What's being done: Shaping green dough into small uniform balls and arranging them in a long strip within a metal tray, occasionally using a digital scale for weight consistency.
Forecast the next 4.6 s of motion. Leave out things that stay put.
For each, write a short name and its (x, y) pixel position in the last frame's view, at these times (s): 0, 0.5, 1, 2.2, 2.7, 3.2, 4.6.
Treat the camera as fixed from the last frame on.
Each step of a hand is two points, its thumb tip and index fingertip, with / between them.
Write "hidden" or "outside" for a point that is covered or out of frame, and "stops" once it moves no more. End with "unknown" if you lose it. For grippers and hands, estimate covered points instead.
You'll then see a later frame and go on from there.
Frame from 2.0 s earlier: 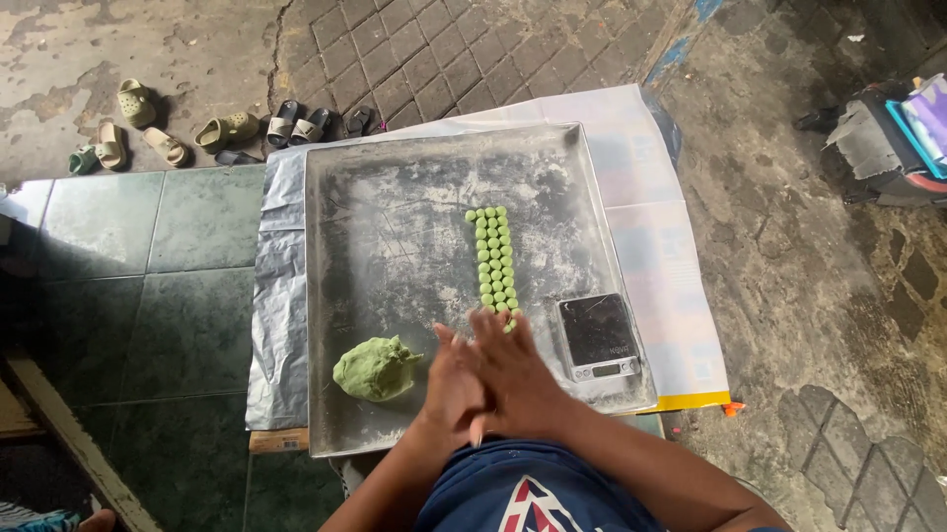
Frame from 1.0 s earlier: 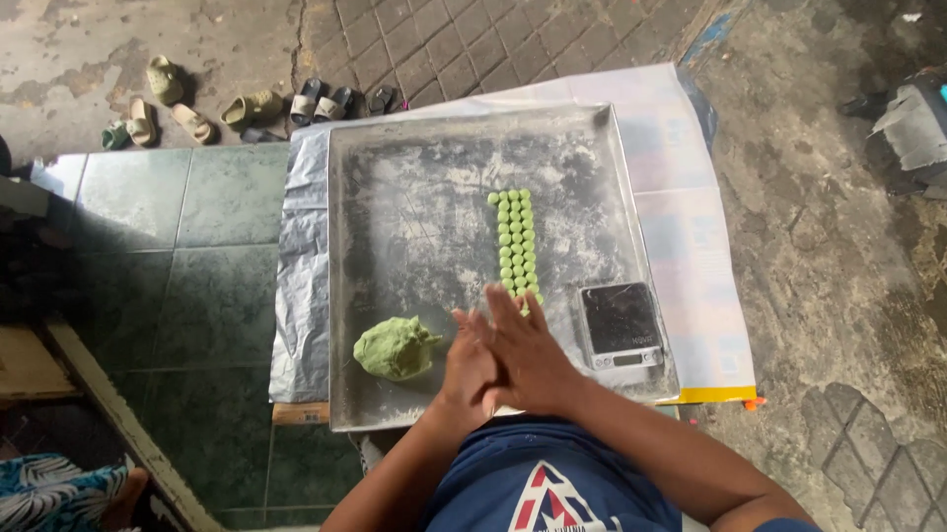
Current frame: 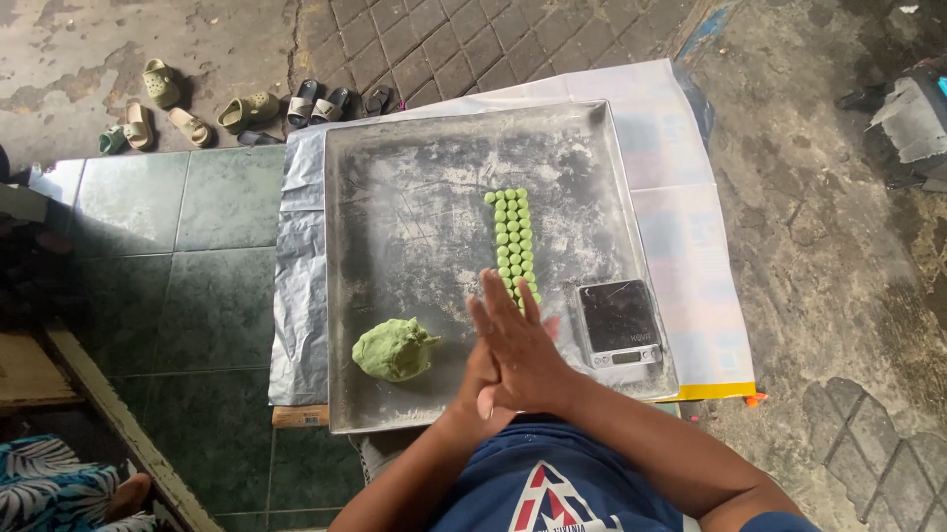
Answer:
left hand: (431, 297)/(505, 268) (416, 318)/(470, 256) (455, 386)/(475, 284) (437, 310)/(510, 293) (452, 308)/(528, 294) (425, 313)/(513, 295) (443, 312)/(527, 298)
right hand: (478, 425)/(464, 306) (474, 442)/(456, 319) (471, 451)/(451, 335) (479, 439)/(452, 337) (479, 436)/(462, 330) (473, 446)/(457, 331) (465, 453)/(446, 327)

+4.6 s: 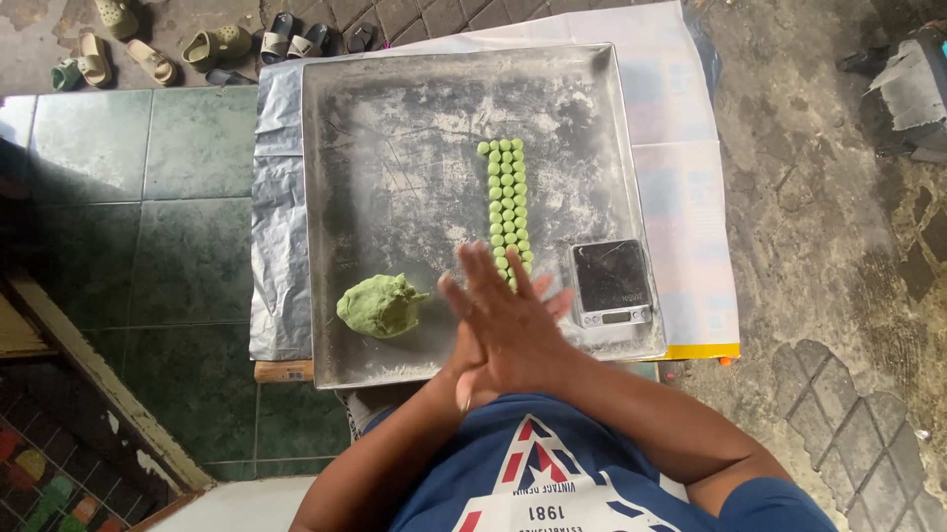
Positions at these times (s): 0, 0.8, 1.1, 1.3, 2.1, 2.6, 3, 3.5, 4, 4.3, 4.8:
left hand: (434, 266)/(522, 254) (399, 318)/(472, 239) (445, 288)/(530, 268) (440, 304)/(517, 270) (435, 287)/(528, 262) (432, 271)/(515, 261) (429, 392)/(448, 278) (431, 270)/(516, 253) (413, 359)/(445, 250) (376, 319)/(442, 250) (452, 269)/(536, 273)
right hand: (457, 409)/(439, 282) (464, 405)/(443, 298) (461, 447)/(426, 348) (474, 393)/(450, 293) (463, 432)/(431, 339) (466, 423)/(438, 329) (457, 427)/(429, 326) (470, 426)/(437, 330) (467, 420)/(436, 313) (457, 445)/(420, 334) (464, 400)/(447, 294)

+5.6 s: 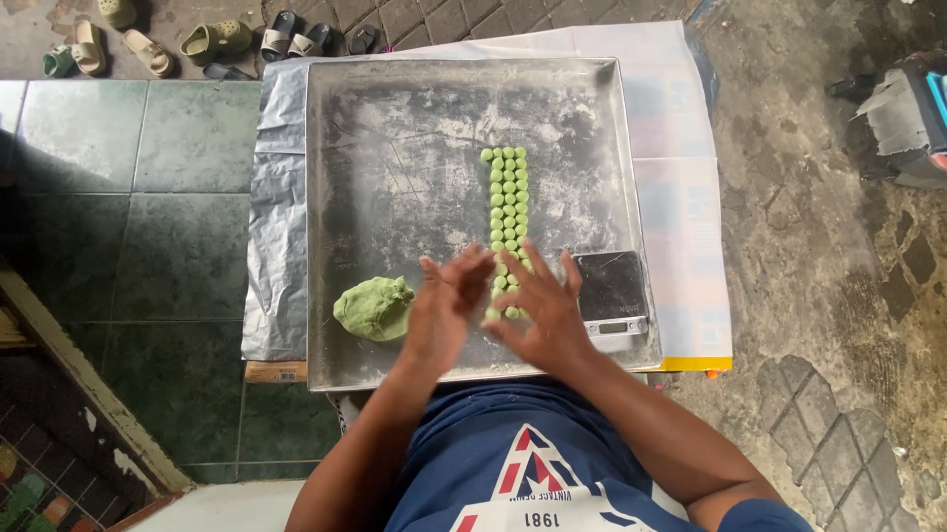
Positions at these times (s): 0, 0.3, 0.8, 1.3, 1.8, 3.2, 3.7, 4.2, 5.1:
small green dough ball: (493, 313) (507, 221) (485, 166) stops
left hand: (423, 263)/(479, 248) (426, 278)/(406, 276) (428, 280)/(413, 293) (430, 295)/(414, 275) (418, 310)/(401, 291) (410, 295)/(399, 280) stops
right hand: (478, 322)/(494, 307) (484, 223)/(499, 217) (477, 172)/(484, 160) (466, 205)/(468, 198) (414, 306)/(406, 285) (464, 322)/(468, 311) (458, 330)/(448, 302) (461, 331)/(468, 332) (463, 324)/(459, 327)

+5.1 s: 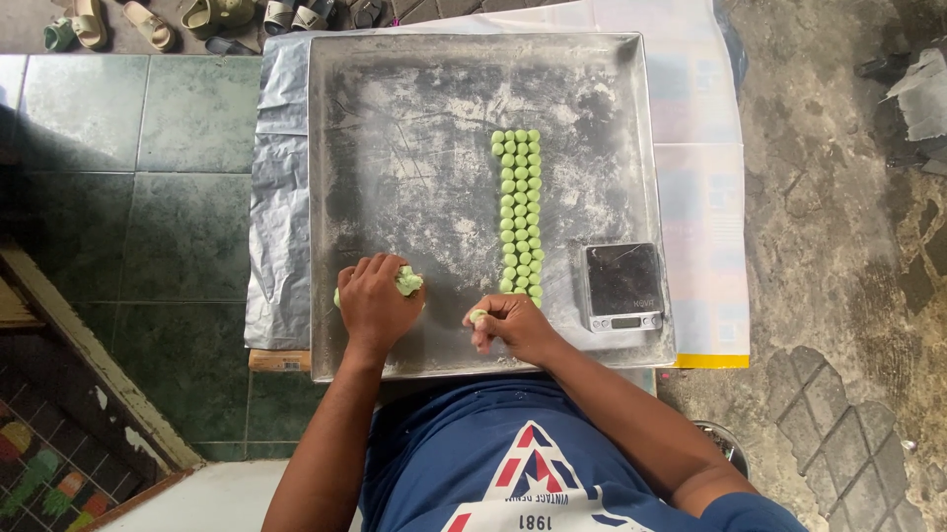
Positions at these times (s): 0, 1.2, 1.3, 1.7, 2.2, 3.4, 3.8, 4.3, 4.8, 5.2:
small green dough ball: (478, 316) (474, 310) (473, 313) (473, 312) (472, 307) hidden hidden (653, 274) (646, 272) (638, 272)
right hand: (472, 317)/(468, 319) (470, 322)/(468, 301) (469, 326)/(471, 302) (473, 312)/(469, 300) (470, 313)/(462, 292) (415, 277)/(418, 269) (511, 283)/(508, 251) (646, 281)/(650, 259) (636, 274)/(643, 263) (635, 278)/(633, 257)

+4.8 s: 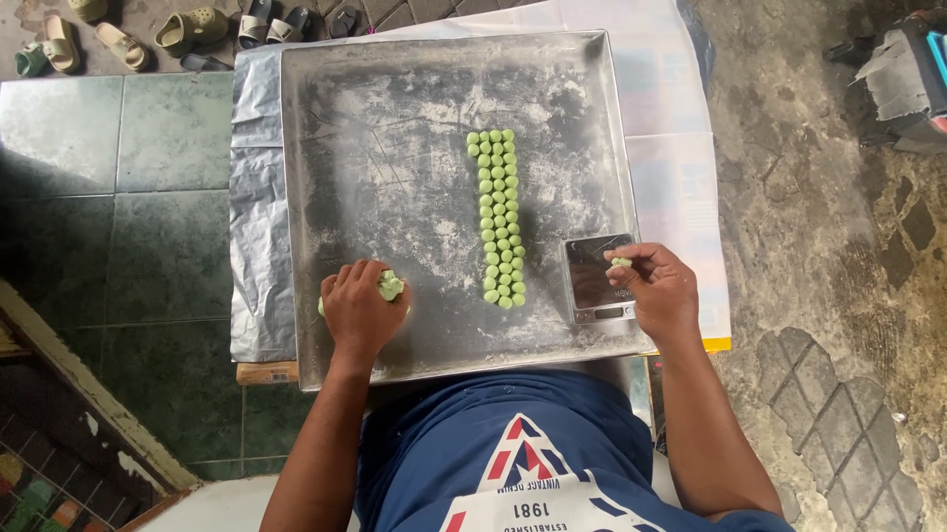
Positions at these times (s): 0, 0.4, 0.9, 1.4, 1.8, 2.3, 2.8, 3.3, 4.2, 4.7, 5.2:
small green dough ball: (621, 263) (614, 263) (619, 275) (618, 275) (617, 265) (614, 277) (618, 279) (552, 348) (600, 269) (592, 269) (482, 337)
left hand: (404, 284)/(388, 274) (404, 284)/(388, 273) (404, 286)/(388, 275) (403, 285)/(388, 274) (402, 286)/(387, 274) (403, 285)/(387, 274) (404, 286)/(387, 275) (402, 285)/(387, 273) (433, 297)/(374, 233) (396, 298)/(379, 260) (479, 278)/(518, 265)
right hand: (613, 266)/(620, 255) (612, 269)/(609, 249) (623, 264)/(616, 267) (623, 266)/(621, 261) (613, 273)/(615, 253) (620, 266)/(617, 280) (618, 269)/(621, 270) (643, 254)/(626, 250) (597, 277)/(603, 275) (590, 275)/(593, 271) (460, 376)/(475, 300)

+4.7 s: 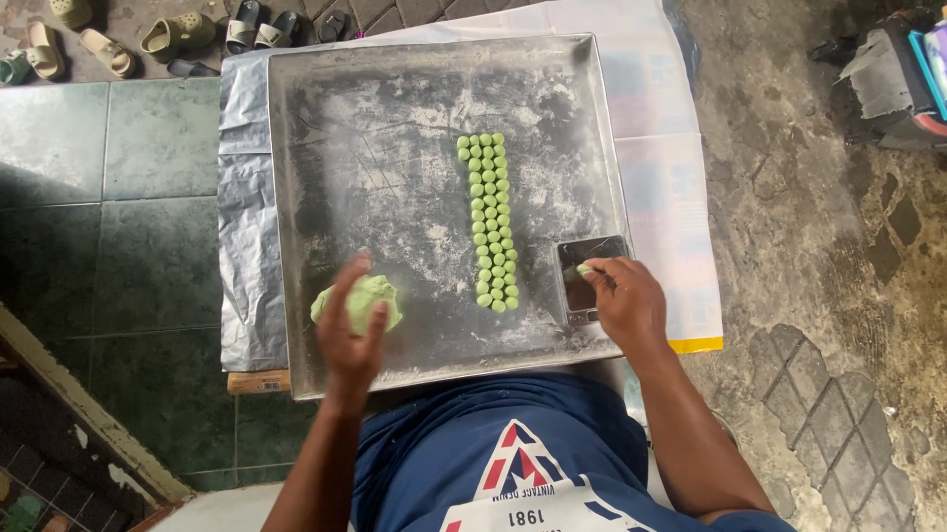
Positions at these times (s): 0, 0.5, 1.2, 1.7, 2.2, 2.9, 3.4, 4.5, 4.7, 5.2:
small green dough ball: (584, 269) (475, 339) hidden hidden hidden hidden hidden hidden hidden hidden
left hand: (388, 302)/(369, 264) (470, 281)/(510, 266) (413, 268)/(500, 244) (420, 260)/(508, 238) (402, 268)/(493, 247) (428, 267)/(512, 248) (416, 255)/(509, 241) (428, 268)/(500, 250) (457, 284)/(523, 258) (432, 367)/(447, 291)
right hand: (582, 275)/(585, 271) (453, 379)/(467, 303) (434, 457)/(396, 328) (451, 440)/(419, 319) (455, 417)/(430, 298) (431, 449)/(399, 321) (436, 448)/(398, 331) (456, 369)/(451, 266) (434, 426)/(416, 303) (440, 430)/(418, 331)

